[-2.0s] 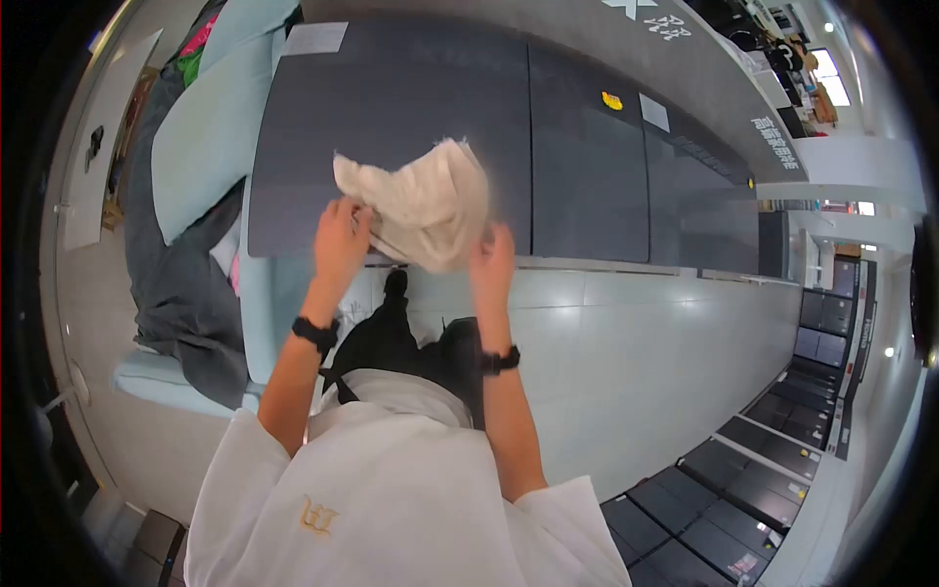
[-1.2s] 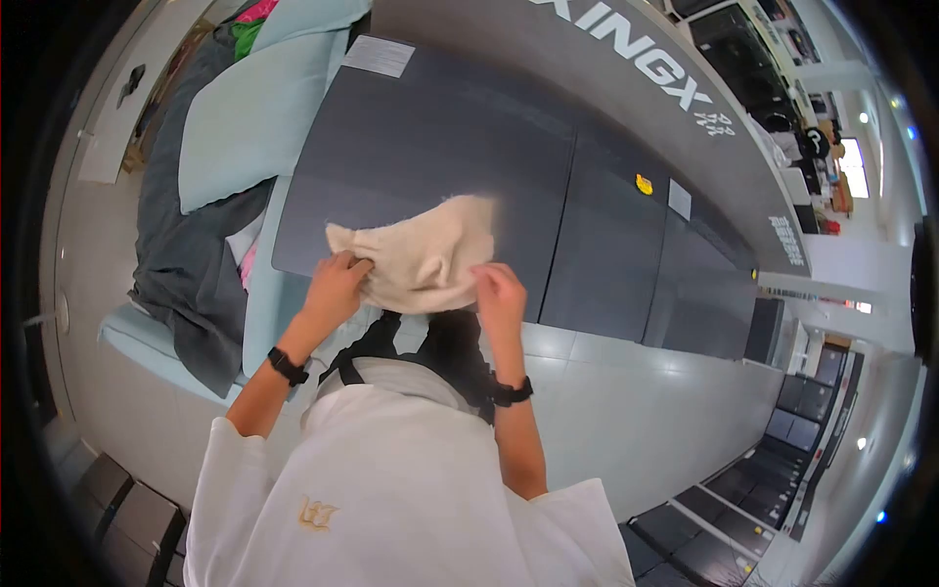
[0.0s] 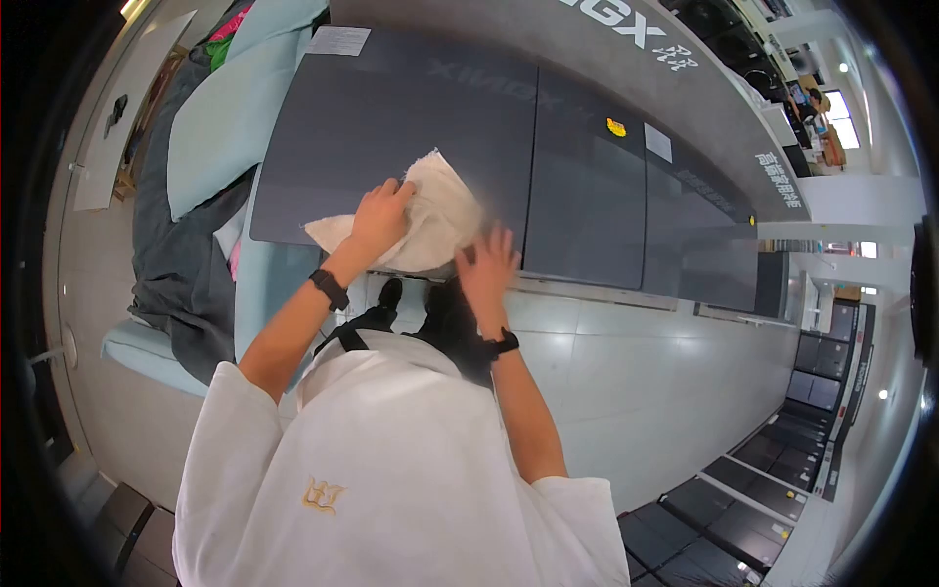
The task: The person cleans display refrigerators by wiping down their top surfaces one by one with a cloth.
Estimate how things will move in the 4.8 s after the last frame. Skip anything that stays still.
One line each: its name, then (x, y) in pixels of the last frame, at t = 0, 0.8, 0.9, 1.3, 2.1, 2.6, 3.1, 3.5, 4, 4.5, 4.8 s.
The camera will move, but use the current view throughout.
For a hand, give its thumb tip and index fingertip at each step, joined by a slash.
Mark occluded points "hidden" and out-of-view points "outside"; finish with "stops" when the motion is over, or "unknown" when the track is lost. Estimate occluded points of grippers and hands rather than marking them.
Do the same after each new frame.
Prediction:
beige cleaning cloth: (423, 220) (435, 208) (427, 206) (425, 195) (394, 195) (394, 195) (440, 199) (456, 213) (484, 202) (502, 188) (541, 205)
left hand: (402, 208)/(411, 195) (399, 196)/(411, 167) (412, 227)/(420, 194) (422, 212)/(426, 176) (395, 233)/(391, 196) (387, 219)/(382, 184) (413, 204)/(418, 174) (422, 219)/(432, 190) (461, 214)/(475, 175) (496, 195)/(508, 163) (521, 197)/(532, 167)
right hand: (461, 249)/(482, 232) (497, 220)/(515, 204) (464, 236)/(481, 211) (436, 207)/(456, 177) (424, 220)/(437, 189) (426, 206)/(427, 181) (462, 214)/(479, 187) (499, 231)/(512, 212) (507, 234)/(532, 218) (516, 218)/(521, 208) (575, 225)/(579, 215)

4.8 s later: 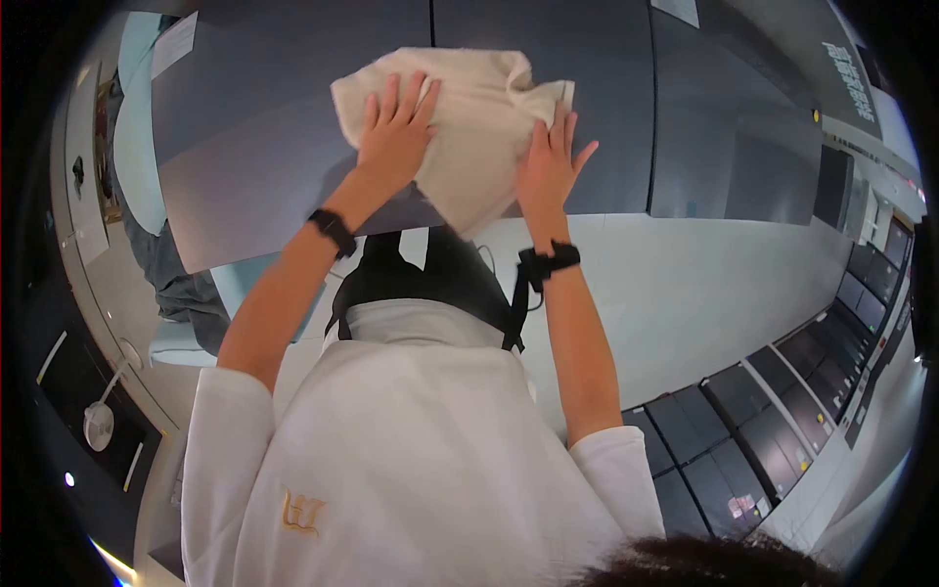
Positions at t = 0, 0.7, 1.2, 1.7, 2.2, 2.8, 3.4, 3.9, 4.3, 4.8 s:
beige cleaning cloth: (462, 129) (501, 121) (492, 139) (469, 153) (637, 171) (655, 159) (655, 146) (679, 122) (694, 168) (711, 174)
left hand: (428, 127)/(431, 82) (485, 108)/(491, 69) (479, 108)/(492, 73) (458, 183)/(460, 143) (623, 197)/(628, 165) (658, 176)/(667, 146) (654, 93)/(658, 61) (679, 123)/(688, 92) (690, 173)/(696, 148) (700, 180)/(708, 154)
right hand: (526, 144)/(532, 128) (540, 131)/(551, 118) (544, 154)/(550, 137) (510, 195)/(511, 174) (685, 195)/(691, 179) (675, 182)/(679, 163) (672, 114)/(667, 97) (713, 116)/(712, 100) (717, 187)/(713, 176) (902, 275)/(914, 280)

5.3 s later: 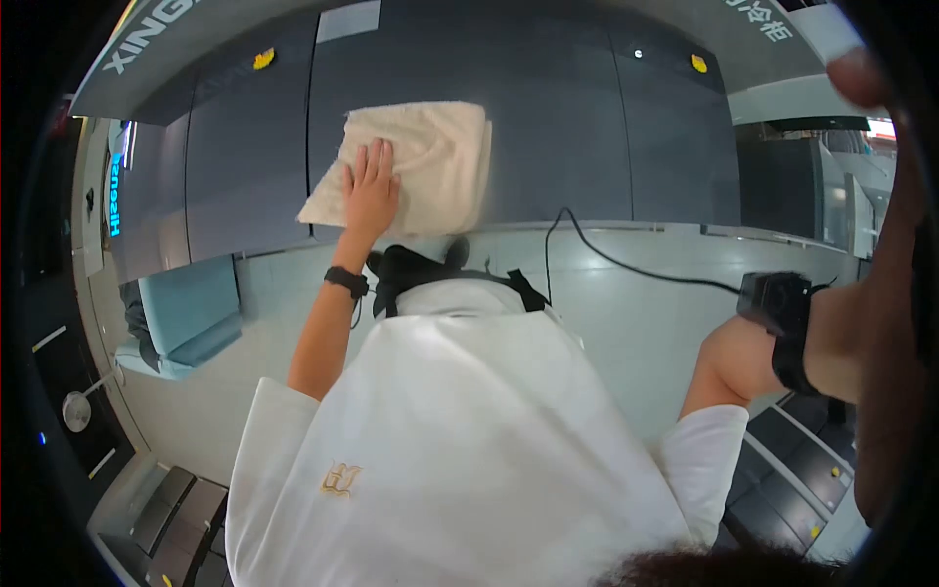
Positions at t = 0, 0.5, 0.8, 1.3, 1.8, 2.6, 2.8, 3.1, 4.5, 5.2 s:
beige cleaning cloth: (411, 166) (409, 163) (410, 173) (407, 167) (406, 169) (361, 154) (371, 96) (360, 125) (442, 181) (554, 172)
left hand: (394, 180)/(386, 146) (388, 199)/(379, 163) (393, 188)/(383, 150) (389, 182)/(383, 147) (382, 195)/(376, 161) (348, 177)/(346, 144) (350, 98)/(351, 69) (359, 147)/(359, 116) (435, 204)/(438, 173) (535, 193)/(524, 159)

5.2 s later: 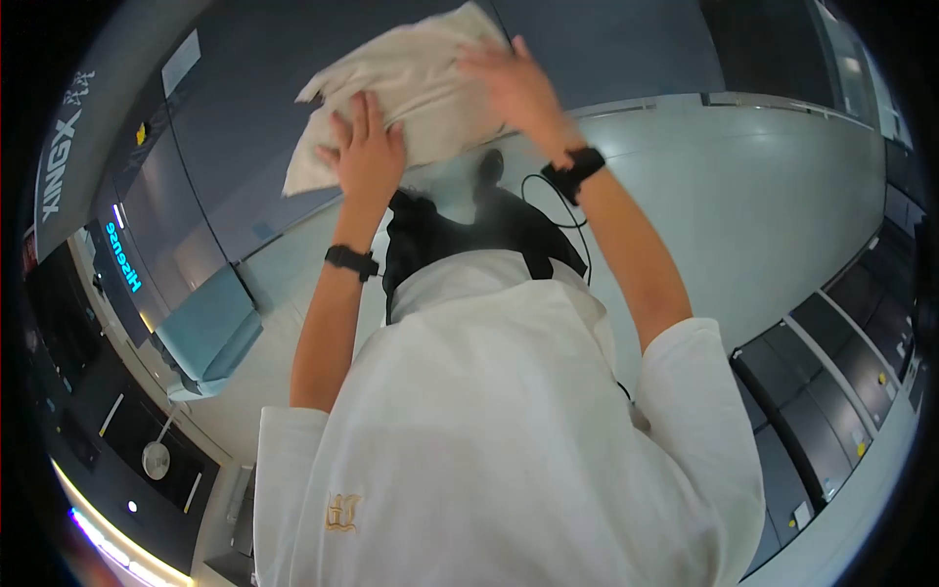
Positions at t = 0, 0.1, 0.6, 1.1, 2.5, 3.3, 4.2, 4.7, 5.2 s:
beige cleaning cloth: (408, 95) (436, 81) (436, 85) (438, 95) (423, 45) outside outside outside (623, 36)
left hand: (398, 128)/(368, 97) (435, 103)/(401, 73) (432, 117)/(398, 86) (442, 130)/(404, 96) (352, 35)/(331, 12) outside outside (502, 9)/outside (609, 87)/(600, 59)
right hand: (494, 84)/(462, 61) (517, 53)/(489, 28) (535, 81)/(503, 66) (509, 96)/(474, 85) (472, 3)/outside outside (598, 0)/outside outside (668, 103)/(662, 80)

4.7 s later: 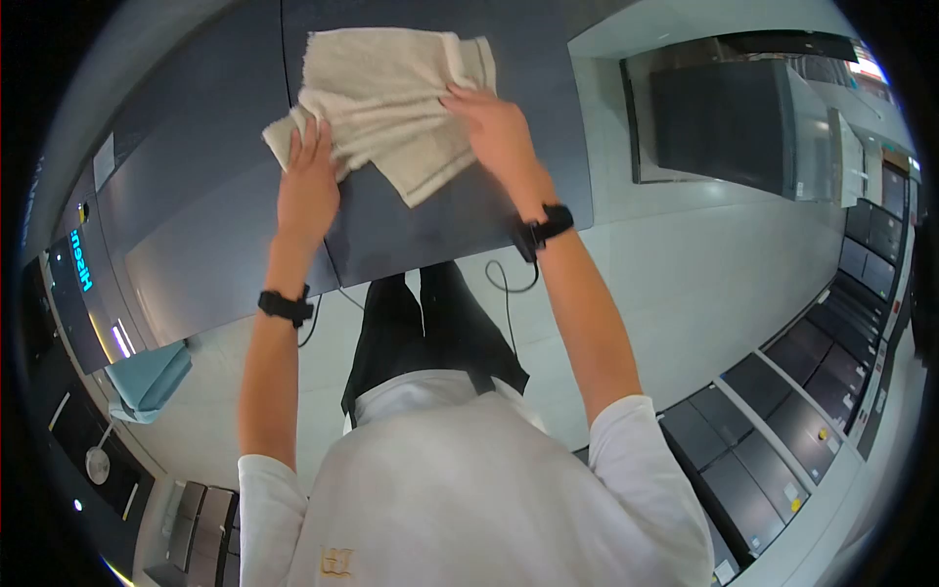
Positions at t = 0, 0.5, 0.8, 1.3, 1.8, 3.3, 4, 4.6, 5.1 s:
beige cleaning cloth: (390, 106) (454, 182) (526, 220) (701, 266) (800, 241) (803, 159) (800, 153) (803, 163) (804, 164)
left hand: (328, 159)/(322, 120) (430, 247)/(425, 212) (536, 265)/(533, 235) (689, 283)/(684, 270) (783, 245)/(789, 233) (796, 164)/(805, 153) (790, 152)/(800, 141) (791, 163)/(798, 152) (794, 166)/(796, 153)
right hand: (473, 120)/(443, 99) (499, 261)/(489, 239) (554, 269)/(548, 258) (709, 281)/(713, 265) (802, 266)/(810, 253) (804, 169)/(807, 157) (804, 163)/(807, 149) (810, 178)/(811, 168) (807, 188)/(810, 177)

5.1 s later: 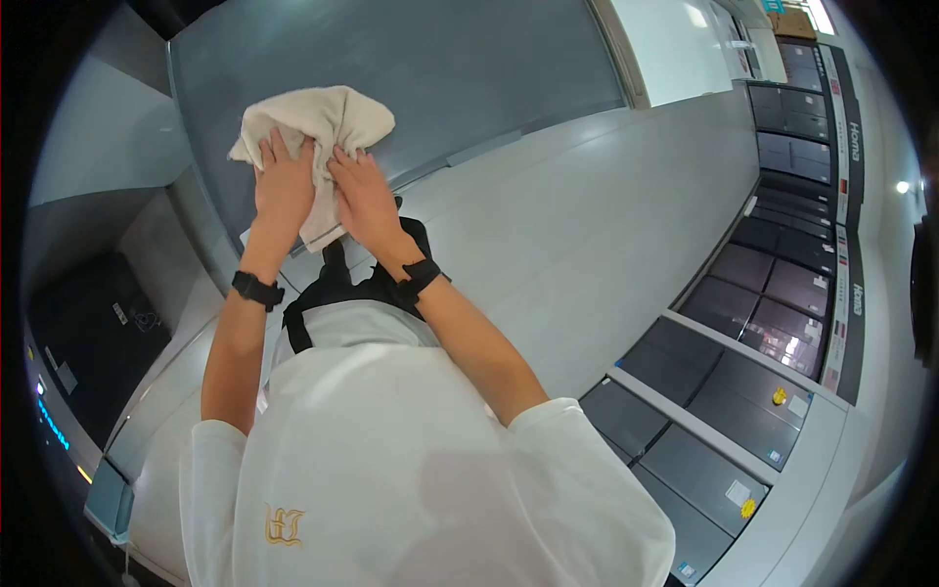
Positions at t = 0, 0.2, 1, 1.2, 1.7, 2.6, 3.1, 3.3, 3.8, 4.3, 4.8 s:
beige cleaning cloth: (315, 147) (344, 139) (692, 115) (684, 85) (645, 86) (654, 57) (651, 63) (644, 44) (647, 52) (643, 52) (638, 35)
left hand: (299, 171)/(306, 135) (330, 180)/(336, 149) (676, 133)/(703, 121) (667, 103)/(689, 91) (631, 75)/(641, 63) (640, 61)/(641, 41) (642, 74)/(643, 55) (634, 51)/(634, 32) (637, 62)/(637, 44) (634, 58)/(639, 41) (626, 45)/(630, 30)
right hand: (342, 189)/(332, 164) (375, 184)/(363, 167) (690, 152)/(693, 133) (680, 124)/(686, 106) (654, 103)/(648, 88) (663, 64)/(666, 51) (656, 74)/(657, 56) (650, 51)/(652, 35) (657, 63)/(656, 46) (650, 65)/(648, 46) (638, 58)/(633, 34)

